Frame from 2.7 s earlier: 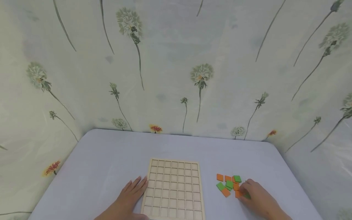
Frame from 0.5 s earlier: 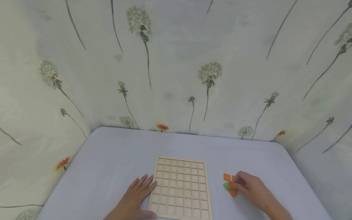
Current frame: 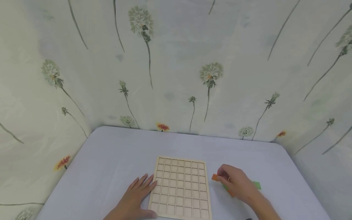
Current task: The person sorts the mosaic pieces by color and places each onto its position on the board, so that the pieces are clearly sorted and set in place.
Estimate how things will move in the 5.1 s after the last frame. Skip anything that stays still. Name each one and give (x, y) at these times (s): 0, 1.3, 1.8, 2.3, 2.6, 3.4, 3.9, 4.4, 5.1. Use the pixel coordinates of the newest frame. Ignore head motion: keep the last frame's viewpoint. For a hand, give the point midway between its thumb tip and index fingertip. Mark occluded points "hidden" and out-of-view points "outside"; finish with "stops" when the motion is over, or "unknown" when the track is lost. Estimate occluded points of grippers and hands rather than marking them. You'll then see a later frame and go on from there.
orange square mosaic tile: (215, 177) (187, 179) (182, 178) (178, 176) (176, 174) (173, 168) stops
right hand: (223, 175) (194, 176) (190, 174) (186, 172) (184, 170) (182, 165) stops

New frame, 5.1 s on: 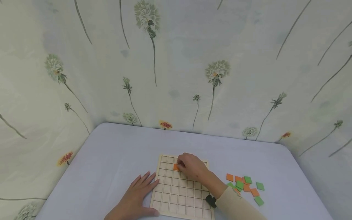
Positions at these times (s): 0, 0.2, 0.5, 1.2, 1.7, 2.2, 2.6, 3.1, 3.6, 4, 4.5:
right hand: (185, 164) (185, 164) (185, 164) (193, 163) (198, 164) (204, 165) (208, 165) (213, 166) (220, 166) (227, 166) (232, 167)

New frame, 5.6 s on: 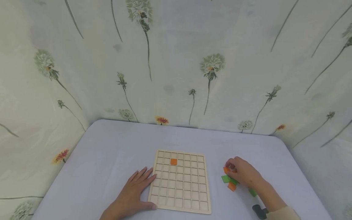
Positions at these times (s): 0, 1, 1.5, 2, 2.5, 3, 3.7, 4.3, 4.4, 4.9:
orange square mosaic tile: (227, 170) (228, 170) (228, 171) (228, 170) (226, 167) (223, 164) (217, 164) (212, 165) (211, 165) (204, 164)
right hand: (231, 168) (232, 168) (233, 168) (234, 167) (232, 164) (229, 162) (224, 161) (219, 161) (218, 161) (210, 160)

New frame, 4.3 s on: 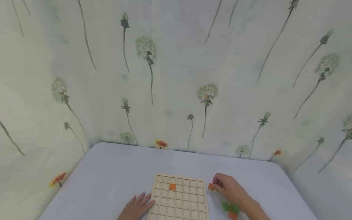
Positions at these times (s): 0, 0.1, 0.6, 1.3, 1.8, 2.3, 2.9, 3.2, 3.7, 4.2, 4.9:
orange square mosaic tile: (211, 187) (209, 187) (202, 186) (194, 190) (191, 190) (187, 190) (183, 187) (181, 186) stops
right hand: (218, 183) (216, 183) (209, 182) (201, 185) (197, 185) (194, 184) (190, 182) stops

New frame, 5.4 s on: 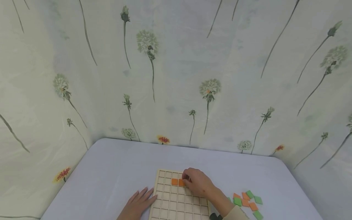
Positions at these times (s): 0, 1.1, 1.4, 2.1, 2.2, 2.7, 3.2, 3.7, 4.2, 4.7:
right hand: (189, 178) (189, 179) (190, 178) (202, 177) (205, 177) (222, 183) (235, 196) (237, 201) (237, 204) (239, 206)

